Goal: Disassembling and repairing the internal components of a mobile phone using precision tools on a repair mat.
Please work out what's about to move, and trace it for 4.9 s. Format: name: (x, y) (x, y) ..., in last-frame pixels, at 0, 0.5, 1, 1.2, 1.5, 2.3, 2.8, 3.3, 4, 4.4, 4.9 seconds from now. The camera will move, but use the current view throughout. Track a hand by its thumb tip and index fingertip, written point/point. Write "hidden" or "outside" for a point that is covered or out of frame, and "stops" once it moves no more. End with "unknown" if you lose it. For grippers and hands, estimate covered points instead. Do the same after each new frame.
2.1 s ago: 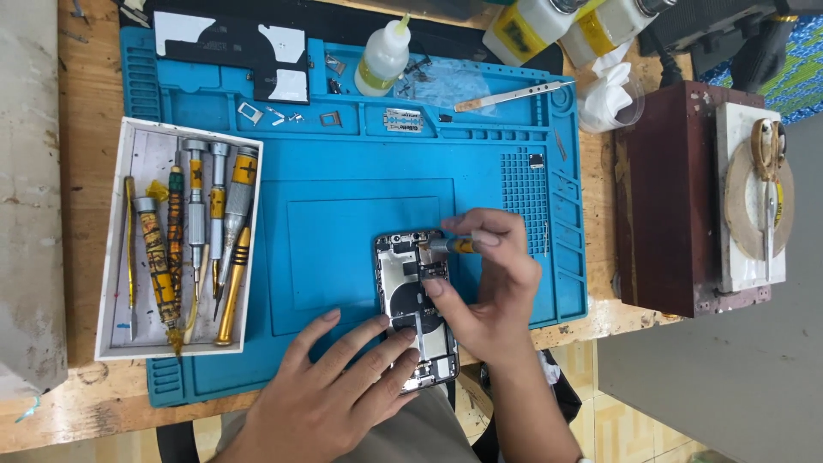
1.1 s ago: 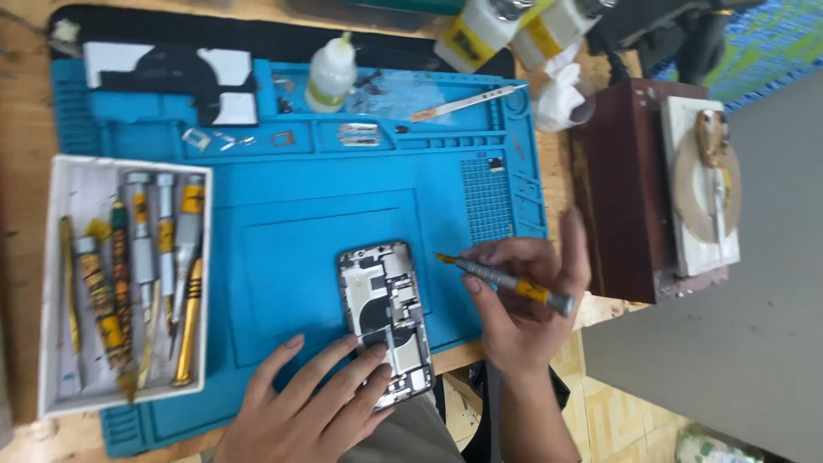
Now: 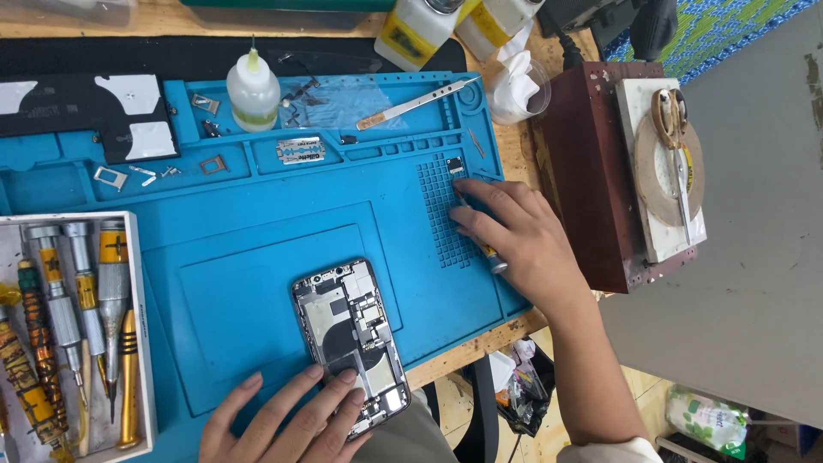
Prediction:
silver precision screwdriver with yellow tape: (486, 246) (518, 224) (403, 254) (395, 240) (391, 239) (387, 258) (366, 279) (365, 284) (380, 271) (403, 252) (516, 271)
left hand: (370, 440)/(359, 392) (367, 447)/(358, 397) (359, 445)/(352, 398) (360, 445)/(352, 396) (358, 446)/(351, 398) (359, 447)/(352, 403) (359, 449)/(352, 405) (361, 450)/(352, 405) (362, 452)/(355, 406) (358, 450)/(351, 407) (367, 449)/(361, 392)
right hand: (465, 227)/(456, 214) (489, 221)/(493, 206) (386, 266)/(432, 234) (379, 251)/(422, 219) (375, 250)/(417, 216) (373, 263)/(412, 244) (365, 297)/(382, 277) (361, 307)/(368, 292) (361, 290)/(400, 252) (381, 272)/(438, 235) (477, 248)/(474, 229)

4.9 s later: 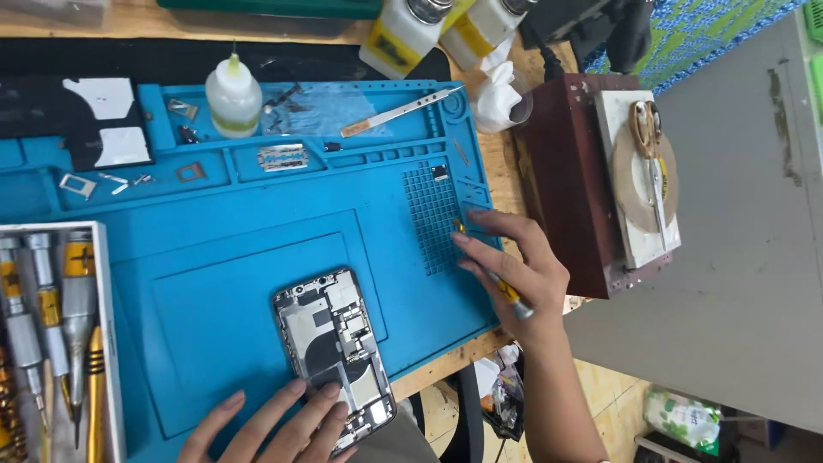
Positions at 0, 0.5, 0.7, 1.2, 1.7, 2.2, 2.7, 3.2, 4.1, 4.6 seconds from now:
silver precision screwdriver with yellow tape: (499, 280) (474, 242) (473, 244) (470, 246) (472, 241) (472, 244) (479, 241) (463, 248) (559, 252) (365, 267)
left hand: outside/(344, 405) (353, 461)/(346, 401) (355, 461)/(343, 400) (356, 453)/(343, 401) (357, 447)/(344, 400) (356, 455)/(345, 403) (356, 451)/(344, 405) (350, 456)/(343, 406) (353, 456)/(340, 408) (342, 457)/(337, 405)
right hand: (460, 257)/(458, 239) (456, 225)/(440, 202) (455, 223)/(440, 200) (453, 222)/(436, 204) (453, 225)/(437, 209) (450, 228)/(442, 210) (452, 220)/(446, 207) (453, 223)/(444, 214) (517, 234)/(526, 226) (343, 282)/(391, 250)

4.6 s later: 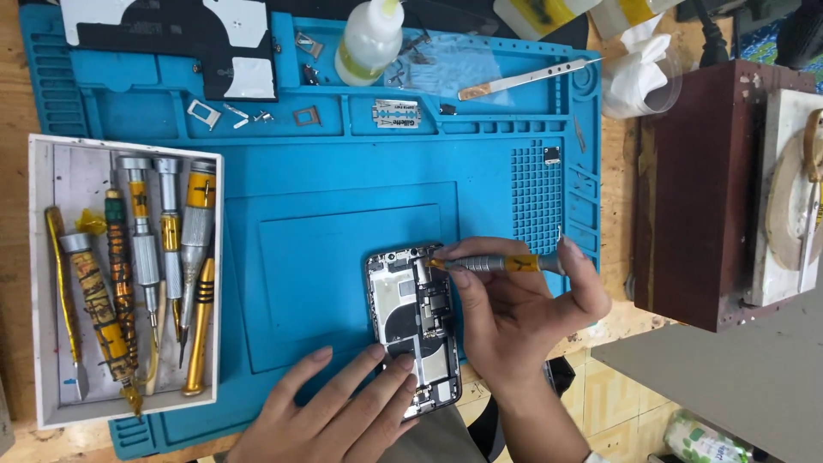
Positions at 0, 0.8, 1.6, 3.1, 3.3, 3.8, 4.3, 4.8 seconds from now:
silver precision screwdriver with yellow tape: (499, 262) (494, 252) (470, 280) (499, 302) (498, 300) (547, 290) (663, 315) (598, 268)
left hand: (410, 438)/(414, 387) (415, 423)/(414, 368) (415, 429)/(413, 379) (412, 450)/(414, 402) (412, 449)/(415, 403) (411, 446)/(413, 398) (418, 438)/(416, 386) (420, 435)/(417, 384)
right hand: (463, 270)/(544, 252) (468, 257)/(536, 235) (440, 286)/(498, 279) (468, 311)/(556, 295) (468, 306)/(552, 295) (502, 298)/(621, 278) (611, 285)/(629, 260) (575, 240)/(571, 213)

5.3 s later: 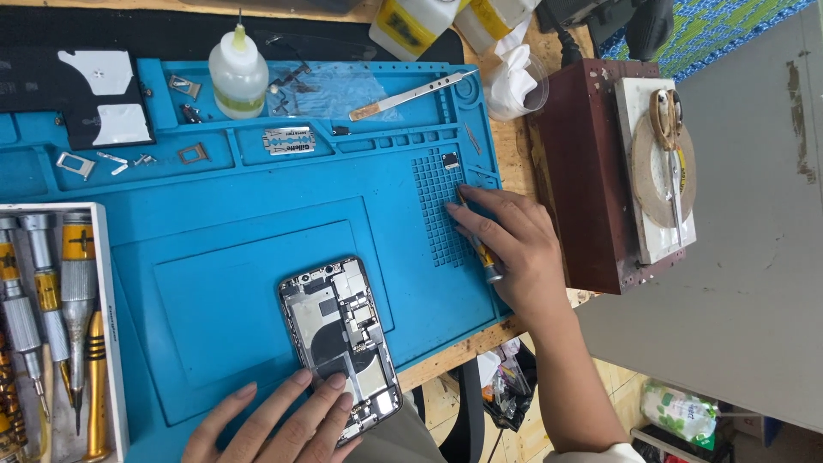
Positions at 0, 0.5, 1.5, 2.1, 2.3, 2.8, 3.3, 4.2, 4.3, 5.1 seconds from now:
silver precision screwdriver with yellow tape: (481, 251) (504, 242) (360, 291) (333, 331) (336, 321) (339, 326) (345, 314) (464, 293) (402, 282) (364, 291)
left hand: (359, 452)/(349, 398) (356, 449)/(347, 401) (335, 451)/(335, 406) (338, 453)/(331, 411) (334, 457)/(330, 413) (335, 456)/(329, 415) (338, 459)/(332, 414) (348, 457)/(339, 406) (343, 453)/(337, 405) (333, 450)/(330, 409)
right hand: (463, 230)/(452, 207) (476, 230)/(469, 216) (342, 299)/(387, 283) (323, 320)/(332, 349) (322, 368)/(358, 333) (341, 346)/(355, 336) (342, 325)/(368, 311) (434, 296)/(452, 276) (383, 298)/(457, 237) (353, 300)/(399, 271)

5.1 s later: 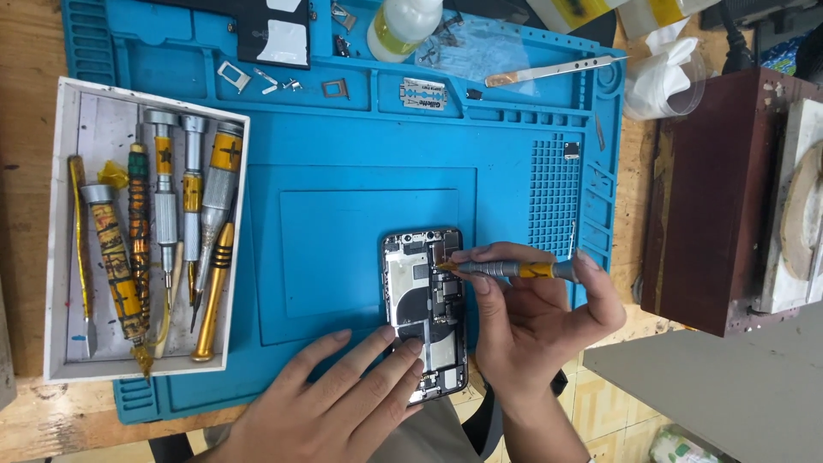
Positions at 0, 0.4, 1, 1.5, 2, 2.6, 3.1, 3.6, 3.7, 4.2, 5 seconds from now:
silver precision screwdriver with yellow tape: (509, 269) (512, 272) (505, 277) (486, 294) (506, 271) (634, 314) (613, 258) (589, 254) (599, 263) (691, 271) (556, 257)
left hand: (415, 414)/(418, 374) (414, 416)/(418, 373) (414, 417)/(418, 374) (455, 396)/(407, 342) (455, 390)/(398, 347) (475, 384)/(408, 357) (482, 374)/(409, 358) (480, 381)/(412, 356) (479, 384)/(411, 355) (470, 384)/(408, 362) (469, 372)/(408, 351)
right hand: (485, 275)/(567, 258) (490, 277)/(571, 266) (479, 281)/(553, 274) (467, 313)/(532, 322) (473, 275)/(554, 276) (590, 287)/(607, 261) (589, 229)/(587, 203) (570, 238)/(576, 215) (580, 233)/(581, 227) (654, 247)/(655, 240) (528, 257)/(611, 250)

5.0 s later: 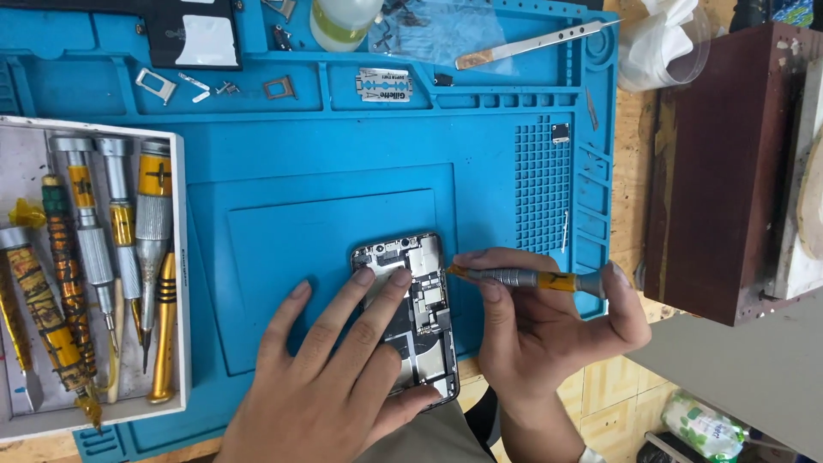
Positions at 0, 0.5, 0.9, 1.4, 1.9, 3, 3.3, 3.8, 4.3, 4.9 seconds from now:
silver precision screwdriver with yellow tape: (527, 278) (556, 262) (571, 263) (656, 311) (536, 351) (616, 215) (594, 204) (722, 251) (480, 387) (474, 363)
opened smartphone chassis: (405, 322) (407, 321) (409, 324) (420, 334) (440, 358) (427, 364) (427, 364) (417, 353) (411, 337) (388, 321)
left hand: (447, 396)/(376, 378) (457, 389)/(382, 377) (455, 398)/(394, 381) (395, 296)/(400, 285) (425, 329)/(450, 346) (396, 437)/(401, 431) (380, 430)/(368, 438) outside/(385, 436) outside/(407, 427) (477, 445)/(487, 426)
right hand: (498, 274)/(587, 273) (524, 261)/(622, 246) (531, 263)/(633, 241) (631, 310)/(678, 270) (508, 366)/(497, 349) (607, 213)/(621, 204) (587, 201)/(598, 196) (704, 238)/(683, 250) (437, 398)/(471, 375) (429, 408)/(473, 377)

